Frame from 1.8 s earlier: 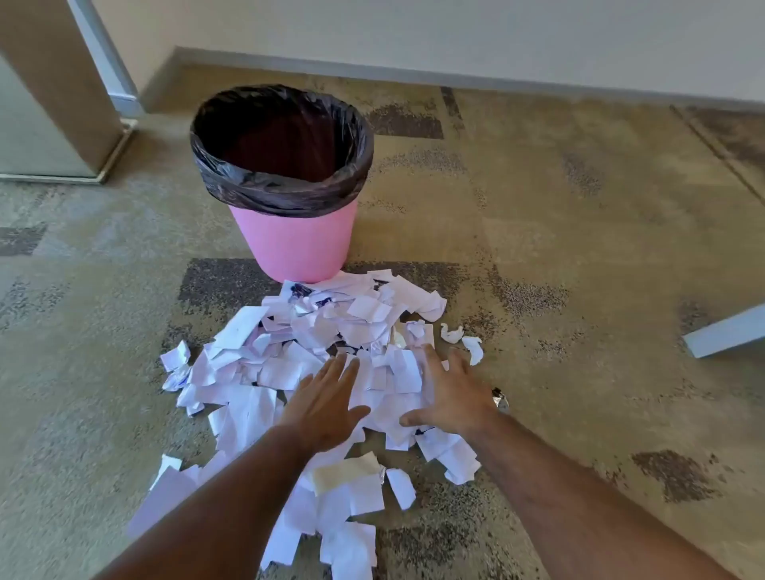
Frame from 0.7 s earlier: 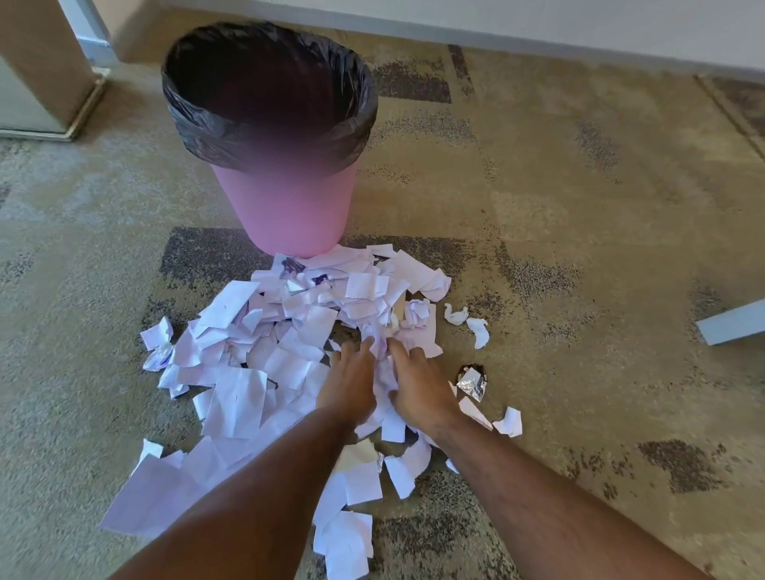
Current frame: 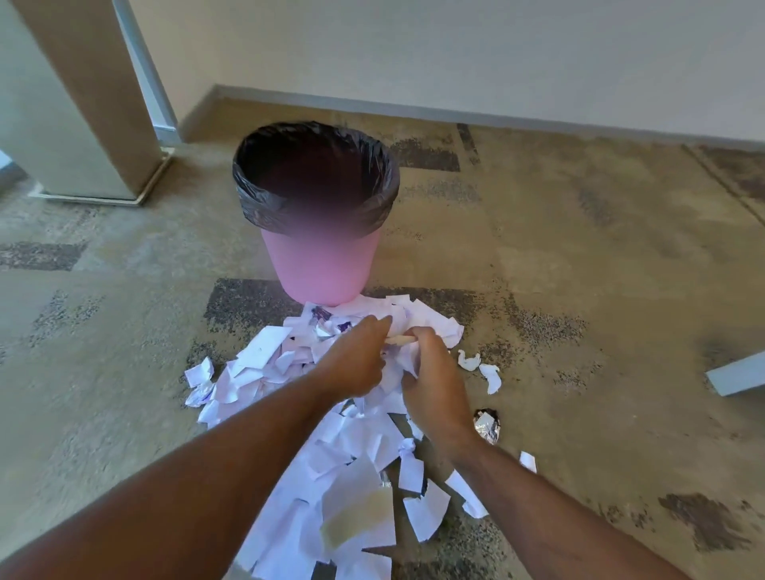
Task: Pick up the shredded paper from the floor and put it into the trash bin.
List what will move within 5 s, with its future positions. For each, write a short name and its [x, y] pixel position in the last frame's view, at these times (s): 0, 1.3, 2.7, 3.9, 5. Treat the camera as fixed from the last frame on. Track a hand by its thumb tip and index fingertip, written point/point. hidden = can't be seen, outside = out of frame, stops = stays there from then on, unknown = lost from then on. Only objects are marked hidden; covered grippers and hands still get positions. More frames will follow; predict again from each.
bunch of white paper scraps: [398, 352] [314, 158] hidden hidden hidden
bunch of white paper scraps: hidden [255, 349] [297, 369] [297, 320] [337, 144]
left hand: [382, 355]/[393, 330] [309, 169]/[302, 102] [288, 393]/[282, 342] [266, 336]/[293, 315] [314, 150]/[327, 135]
right hand: [409, 364]/[399, 339] [307, 179]/[340, 113] [327, 401]/[324, 343] [326, 326]/[318, 306] [349, 168]/[336, 151]

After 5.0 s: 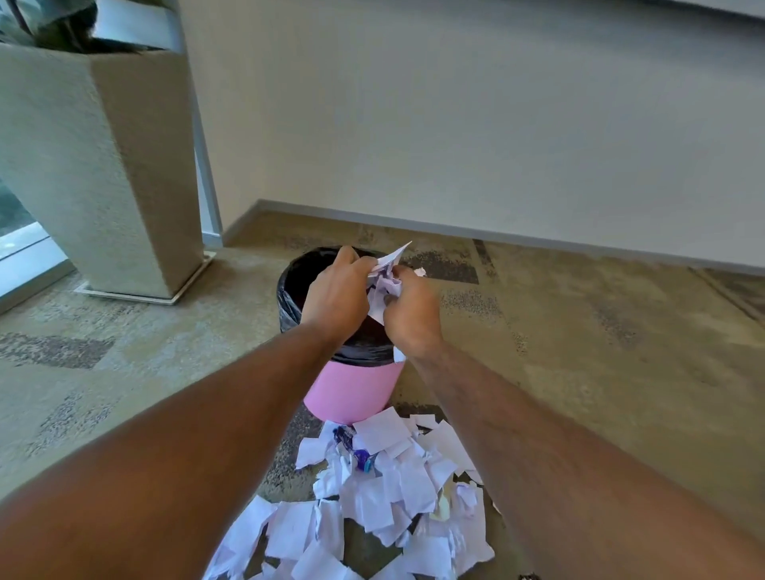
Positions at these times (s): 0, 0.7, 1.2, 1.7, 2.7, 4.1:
bunch of white paper scraps: hidden [428, 496] [428, 496] [436, 508] [433, 505] [397, 277]
left hand: [360, 282]/[372, 268] [365, 305]/[377, 266] [386, 479]/[414, 449] [417, 550]/[410, 447] [411, 516]/[432, 474] [382, 292]/[396, 252]
right hand: [390, 298]/[379, 282] [404, 306]/[400, 274] [475, 493]/[487, 450] [440, 558]/[467, 468] [448, 533]/[436, 501] [381, 299]/[395, 270]

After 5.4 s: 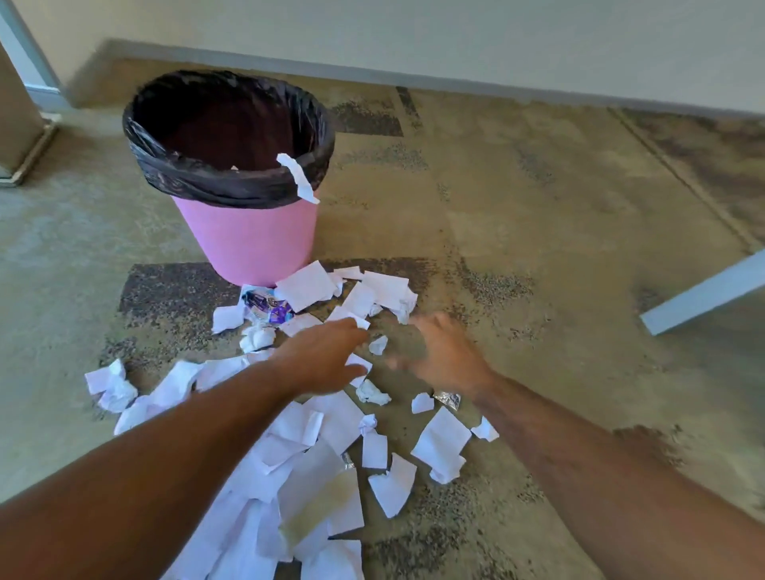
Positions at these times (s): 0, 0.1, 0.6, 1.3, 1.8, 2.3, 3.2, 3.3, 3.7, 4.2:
bunch of paper scraps with foil: [438, 438] [438, 438] [438, 438] [428, 438] [422, 446] [413, 400] [284, 114] [269, 103] [252, 103] hidden
left hand: [366, 369]/[373, 335] [376, 416]/[375, 357] [403, 476]/[394, 371] [415, 494]/[414, 411] [395, 436]/[410, 416] [388, 404]/[396, 386] [258, 128]/[267, 120] [242, 118]/[251, 113] [225, 96]/[229, 75] [261, 143]/[239, 75]
right hand: [384, 359]/[408, 316] [414, 418]/[428, 350] [443, 487]/[450, 383] [433, 449]/[429, 413] [421, 445]/[413, 431] [395, 409]/[393, 396] [285, 149]/[291, 135] [277, 141]/[288, 148] [276, 137]/[270, 122] [304, 126]/[315, 116]

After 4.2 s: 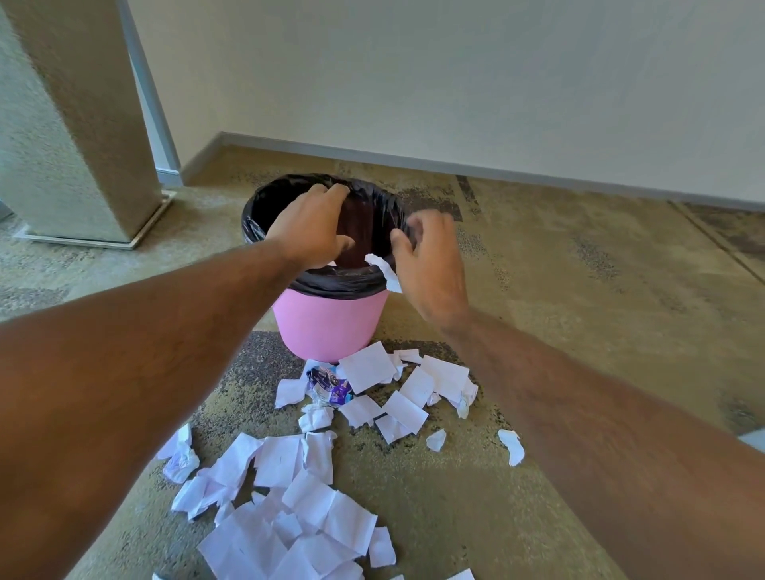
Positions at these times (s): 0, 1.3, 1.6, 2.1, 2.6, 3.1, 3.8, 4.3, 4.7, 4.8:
bunch of white and yellowish paper scraps: outside outside outside outside outside outside [396, 480] [394, 289] [393, 154] [385, 147]
left hand: [353, 242]/[342, 186] outside/[395, 556] outside outside/[337, 546] outside/[333, 533] outside/[366, 552] [358, 466]/[375, 454] [371, 304]/[384, 288] [370, 190]/[395, 152] [365, 185]/[389, 147]
right hand: [397, 234]/[406, 225] outside/[434, 538] outside/[432, 561] outside/[413, 567] outside/[387, 548] outside/[378, 514] [379, 461]/[391, 418] [379, 316]/[392, 267] [371, 206]/[392, 148] [367, 198]/[387, 150]

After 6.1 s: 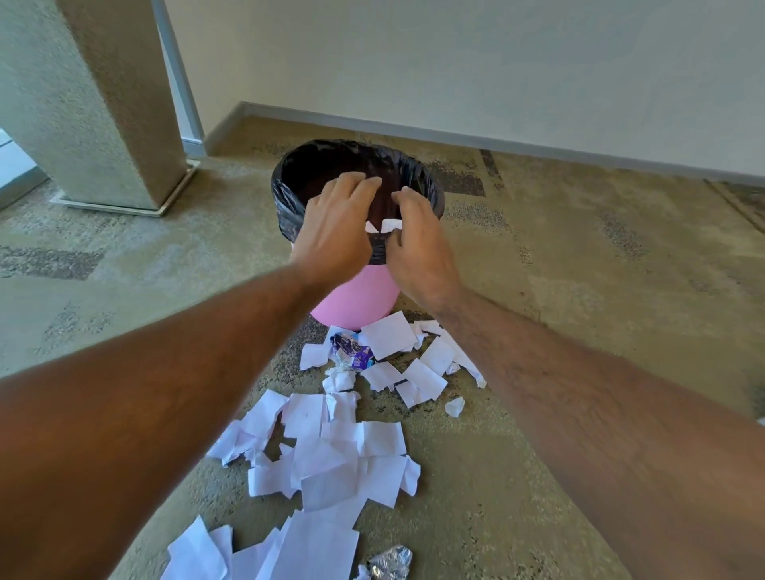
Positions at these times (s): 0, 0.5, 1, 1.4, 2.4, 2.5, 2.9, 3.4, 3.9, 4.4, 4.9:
bunch of white paper scraps: [333, 460] [333, 460] [333, 460] [352, 461] [373, 480] [377, 480] [395, 398] [421, 201] [401, 176] [398, 185] hidden
left hand: [352, 224]/[372, 178] [350, 395]/[357, 378] [331, 496]/[324, 383] [338, 511]/[342, 406] [351, 470]/[365, 425] [357, 466]/[369, 422] [371, 387]/[384, 354] [389, 205]/[409, 174] [368, 188]/[389, 151] [390, 212]/[388, 145] [393, 227]/[399, 167]
right hand: [401, 235]/[396, 199] [400, 394]/[392, 358] [370, 493]/[391, 408] [358, 494]/[382, 408] [379, 468]/[379, 444] [383, 458]/[383, 441] [406, 384]/[397, 370] [421, 201]/[421, 182] [392, 189]/[407, 164] [384, 214]/[423, 156] [404, 229]/[416, 175]

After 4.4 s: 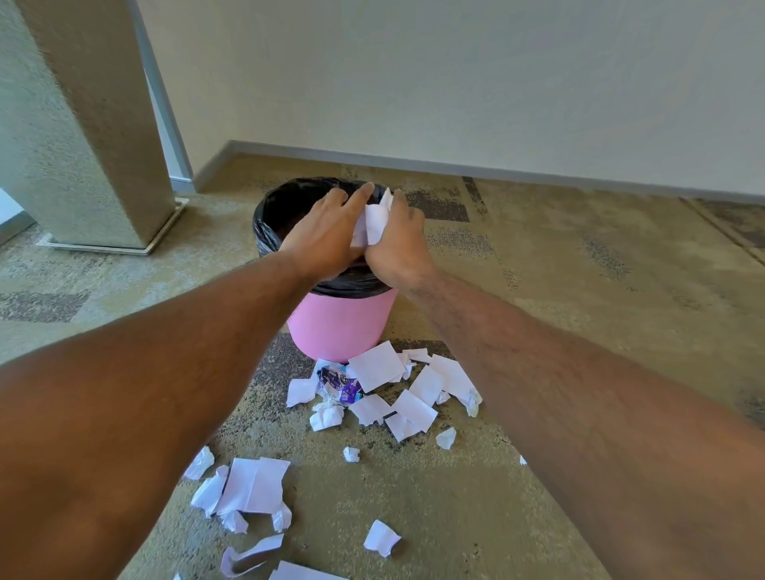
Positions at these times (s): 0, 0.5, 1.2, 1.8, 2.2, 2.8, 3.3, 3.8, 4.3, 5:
bunch of paper scraps with foil: [305, 573] [305, 573] [305, 573] [305, 573] outside [354, 563] [363, 537] [370, 506] [372, 263] [372, 217]
left hand: [370, 246]/[365, 183] [371, 261]/[375, 204] [380, 524]/[370, 473] outside/[342, 570] outside/[338, 562] outside outside/[350, 567] [339, 545]/[355, 538] [339, 288]/[364, 281] [356, 222]/[362, 196]
right hand: [364, 248]/[399, 191] [382, 262]/[393, 210] [383, 482]/[384, 421] outside outside outside/[378, 549] [381, 567]/[378, 544] [393, 540]/[376, 545] [391, 287]/[381, 293] [391, 230]/[387, 210]

